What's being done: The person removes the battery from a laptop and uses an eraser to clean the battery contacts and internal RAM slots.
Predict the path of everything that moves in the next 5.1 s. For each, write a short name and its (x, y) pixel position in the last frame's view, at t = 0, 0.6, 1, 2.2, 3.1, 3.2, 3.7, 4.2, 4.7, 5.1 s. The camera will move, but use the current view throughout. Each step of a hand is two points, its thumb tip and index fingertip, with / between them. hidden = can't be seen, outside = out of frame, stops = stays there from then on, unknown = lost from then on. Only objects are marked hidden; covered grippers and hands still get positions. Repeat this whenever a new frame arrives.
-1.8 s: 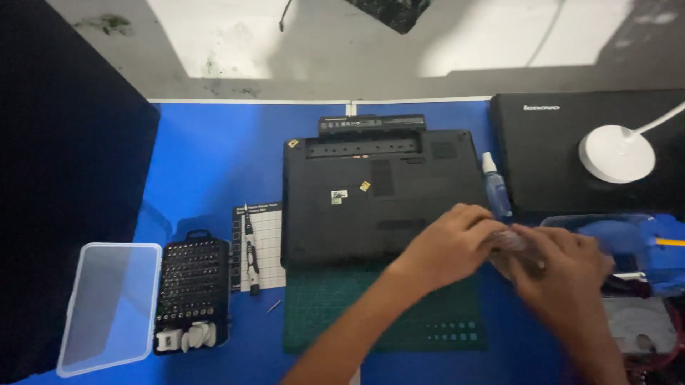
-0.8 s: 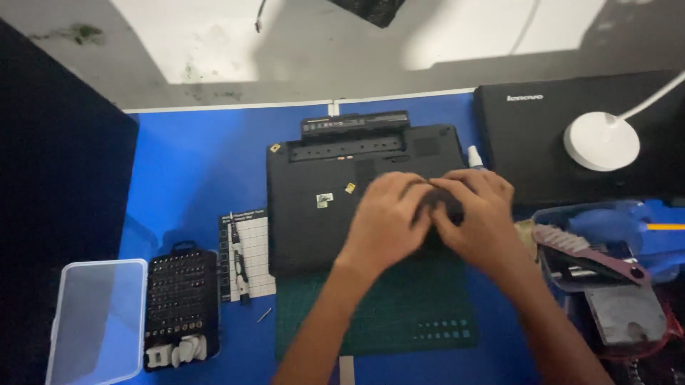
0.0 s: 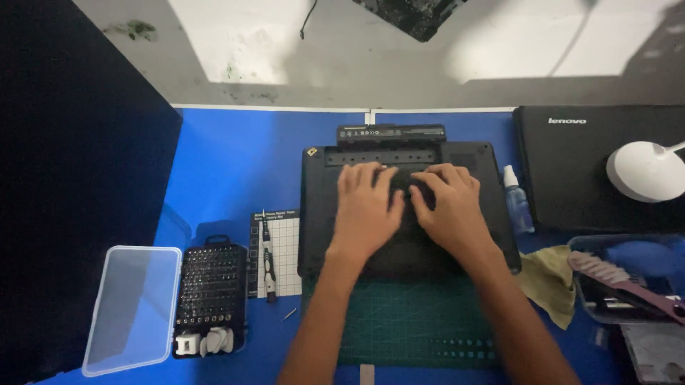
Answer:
yellow-green cloth: (548, 280) (573, 284) (577, 268) (552, 277) stops
left hand: (400, 193)/(394, 172) (549, 277)/(541, 267) (578, 289)/(575, 270) (366, 176)/(368, 169) (381, 174)/(379, 166) (381, 171)/(380, 164) (460, 211)/(472, 191) (450, 206)/(440, 150) (470, 211)/(480, 188) (469, 209)/(483, 188)
right hand: (411, 189)/(414, 179) (587, 259)/(578, 245) (609, 300)/(602, 265) (410, 174)/(400, 163) (408, 169)/(393, 158) (408, 176)/(396, 168) (458, 239)/(462, 203) (453, 232)/(461, 201) (443, 234)/(462, 209) (444, 235)/(462, 207)

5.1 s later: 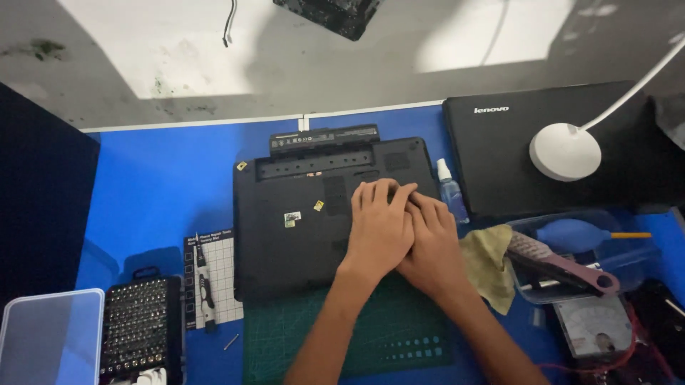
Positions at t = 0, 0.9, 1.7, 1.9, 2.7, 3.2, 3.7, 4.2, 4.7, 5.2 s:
black laptop access cover: (304, 192) (304, 192) (304, 192) (296, 184) (309, 187) (299, 186) (288, 179) (303, 167) (390, 121) (413, 100)
left hand: (402, 207)/(414, 185) (311, 187)/(313, 171) (305, 185)/(313, 175) (307, 184)/(313, 174) (307, 171)/(310, 175) (310, 172)/(313, 171) (290, 201)/(289, 165) (315, 186)/(309, 151) (384, 137)/(383, 116) (398, 117)/(401, 89)
right hand: (381, 236)/(397, 205) (359, 182)/(347, 166) (336, 162)/(333, 172) (336, 161)/(333, 167) (331, 157)/(337, 159) (331, 174)/(331, 161) (344, 165)/(344, 147) (343, 202)/(349, 135) (410, 157)/(421, 96) (430, 111)/(436, 82)

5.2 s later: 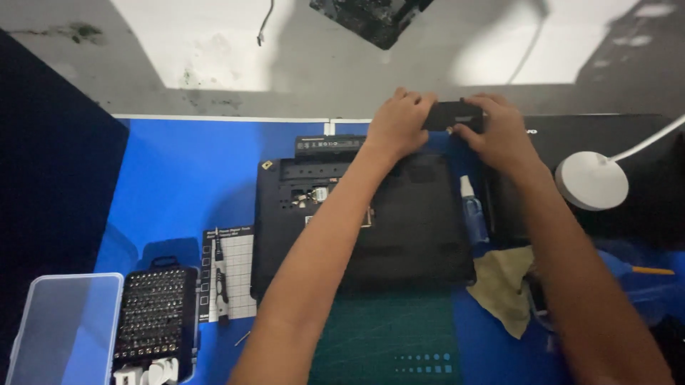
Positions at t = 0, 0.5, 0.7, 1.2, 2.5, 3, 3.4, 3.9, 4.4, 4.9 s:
black laptop access cover: (442, 115) (432, 122) (429, 124) (427, 127) (429, 136) stops
pink cleaning brush: (566, 288) (566, 288) (566, 288) (566, 288) (566, 288) (566, 288) (566, 288) (566, 288) (570, 281) (453, 219)
left hand: (423, 129)/(429, 102) (413, 135)/(419, 107) (414, 136)/(414, 111) (413, 138)/(410, 111) (378, 143)/(376, 125) (365, 210)/(367, 184) (501, 273)/(510, 251) (535, 293)/(539, 276) (541, 290)/(535, 276) (414, 239)/(412, 219)
right hand: (457, 127)/(465, 99) (447, 131)/(452, 109) (447, 132)/(450, 115) (450, 137)/(450, 117) (439, 145)/(440, 117) (379, 213)/(373, 192) (521, 262)/(520, 248) (554, 275)/(560, 266) (555, 277)/(572, 275) (425, 221)/(430, 203)

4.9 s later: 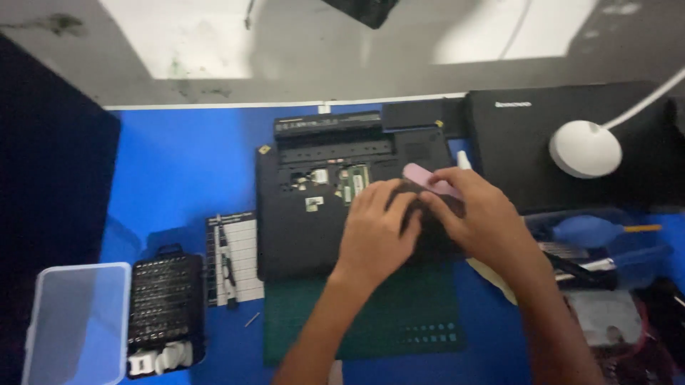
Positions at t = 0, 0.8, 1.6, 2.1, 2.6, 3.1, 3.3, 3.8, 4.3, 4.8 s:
pink cleaning brush: (454, 191) (342, 182) (321, 185) (321, 185) (324, 174) (315, 183) (323, 185) (317, 187) (314, 191) (323, 181)
left hand: (416, 214)/(412, 195) (366, 214)/(330, 173) stops
right hand: (426, 195)/(430, 177) (361, 192)/(363, 176) (362, 194)/(366, 179) (365, 188)/(362, 175) (369, 178)/(372, 166) (357, 185)/(363, 172) (361, 188)/(364, 176) (365, 184)/(367, 174) (366, 192)/(363, 177) (364, 181)/(375, 170)

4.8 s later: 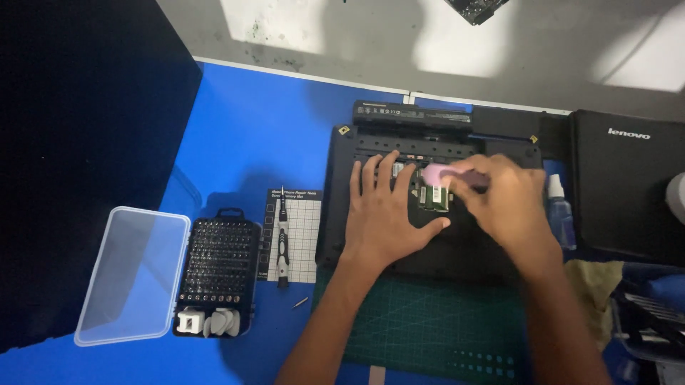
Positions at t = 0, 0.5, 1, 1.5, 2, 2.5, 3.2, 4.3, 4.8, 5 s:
pink cleaning brush: (469, 178) (469, 181) (477, 188) (476, 196) (473, 193) (471, 177) (469, 181) (480, 187) (467, 181) (462, 185)
left hand: (447, 222)/(412, 168) (447, 221)/(412, 166) (447, 222)/(414, 165) (447, 223)/(413, 166) (448, 221)/(412, 165) (450, 225)/(411, 168) (399, 194)/(403, 158) (403, 200)/(425, 190) (388, 187)/(405, 169) (387, 188)/(405, 170)
right hand: (445, 184)/(460, 174) (451, 192)/(449, 175) (458, 193)/(458, 185) (458, 204)/(452, 192) (453, 200)/(449, 189) (448, 181)/(460, 173) (444, 182)/(453, 172) (460, 192)/(462, 181) (445, 183)/(448, 174) (441, 190)/(442, 178)

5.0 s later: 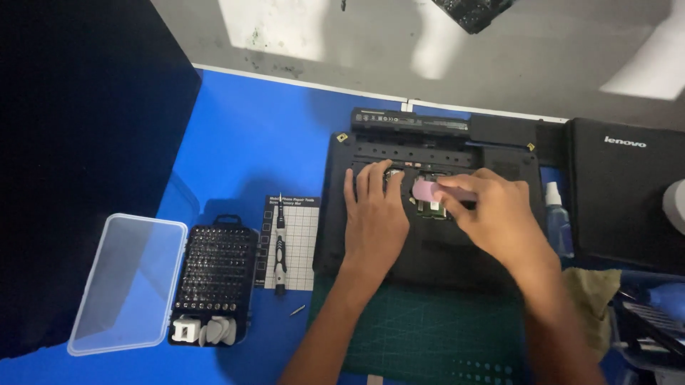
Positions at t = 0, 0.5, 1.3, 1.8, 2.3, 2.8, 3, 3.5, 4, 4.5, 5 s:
right hand: (438, 197)/(439, 186) (447, 190)/(457, 188) (447, 184)/(466, 185) (441, 197)/(458, 194) (450, 188)/(447, 170) (455, 202)/(444, 180) (453, 192)/(450, 172) (443, 199)/(463, 197) (447, 209)/(446, 197) (442, 202)/(448, 192) (440, 211)/(440, 194)

